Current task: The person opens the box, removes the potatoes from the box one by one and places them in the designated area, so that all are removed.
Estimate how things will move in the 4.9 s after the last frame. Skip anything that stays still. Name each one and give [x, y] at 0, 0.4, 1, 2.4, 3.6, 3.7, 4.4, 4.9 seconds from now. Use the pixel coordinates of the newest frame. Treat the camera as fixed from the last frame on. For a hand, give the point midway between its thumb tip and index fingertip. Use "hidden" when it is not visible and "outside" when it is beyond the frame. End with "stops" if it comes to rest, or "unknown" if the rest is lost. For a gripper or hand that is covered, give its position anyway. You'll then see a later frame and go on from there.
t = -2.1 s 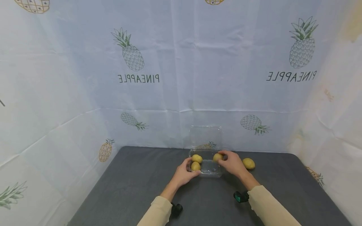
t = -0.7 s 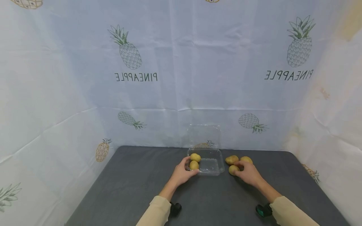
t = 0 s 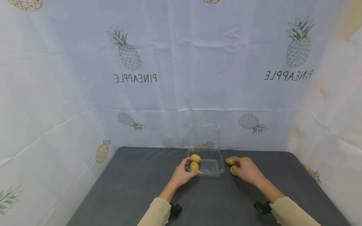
large oval yellow potato: [194, 166] [194, 166] [194, 166] [194, 166] [201, 164] [203, 164] [211, 166] [224, 167]
right hand: [234, 167] [224, 162] [208, 160] [193, 165] [199, 163] [200, 163] [209, 166] [222, 168]

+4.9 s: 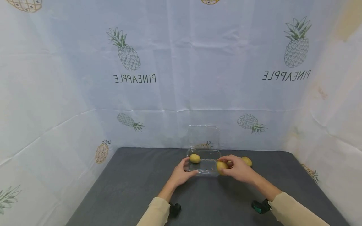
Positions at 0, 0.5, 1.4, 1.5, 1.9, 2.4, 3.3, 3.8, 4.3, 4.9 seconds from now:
large oval yellow potato: [222, 167] [236, 169] [248, 172] stops
right hand: [220, 167] [234, 167] [246, 171] [246, 172] [246, 168] [235, 162] [213, 155] [205, 155] [198, 156] [194, 159]

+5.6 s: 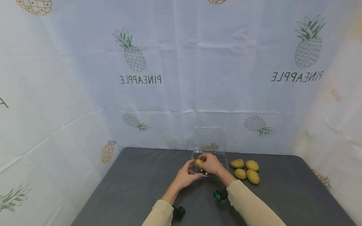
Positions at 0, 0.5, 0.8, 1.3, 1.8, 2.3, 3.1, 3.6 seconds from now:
medium oval yellow potato: [200, 163] [205, 164] [208, 166] [215, 168] [225, 172] [240, 176] [262, 170] [264, 173]
right hand: [198, 164] [202, 165] [205, 167] [212, 170] [221, 172] [237, 177] [262, 170] [264, 174]

